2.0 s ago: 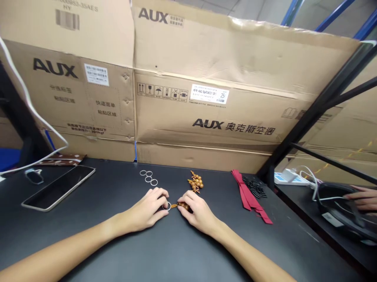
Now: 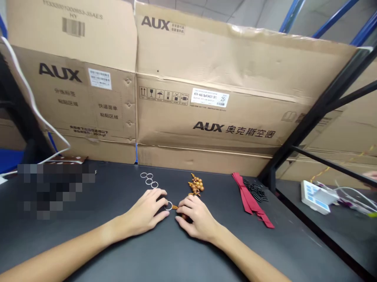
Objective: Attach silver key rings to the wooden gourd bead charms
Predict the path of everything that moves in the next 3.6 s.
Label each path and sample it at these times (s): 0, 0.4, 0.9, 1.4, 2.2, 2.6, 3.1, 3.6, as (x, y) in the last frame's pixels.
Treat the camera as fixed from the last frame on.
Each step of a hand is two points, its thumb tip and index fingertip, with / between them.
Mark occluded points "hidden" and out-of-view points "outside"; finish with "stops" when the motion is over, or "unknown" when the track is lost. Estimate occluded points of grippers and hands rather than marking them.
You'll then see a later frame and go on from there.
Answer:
wooden gourd charm with key ring: (177, 208) (180, 194) (177, 194) (174, 180) stops
silver key ring: (154, 185) (154, 185) (154, 185) (154, 185) (154, 185) (154, 185) (154, 185) (164, 199)
left hand: (166, 210)/(168, 205) (165, 213)/(169, 198) (165, 213)/(168, 204) (163, 224)/(170, 200) (163, 229)/(170, 200) (163, 220)/(168, 201) (161, 209)/(162, 197) (163, 214)/(167, 201)
right hand: (177, 217)/(175, 214) (180, 211)/(179, 206) (176, 215)/(174, 203) unknown

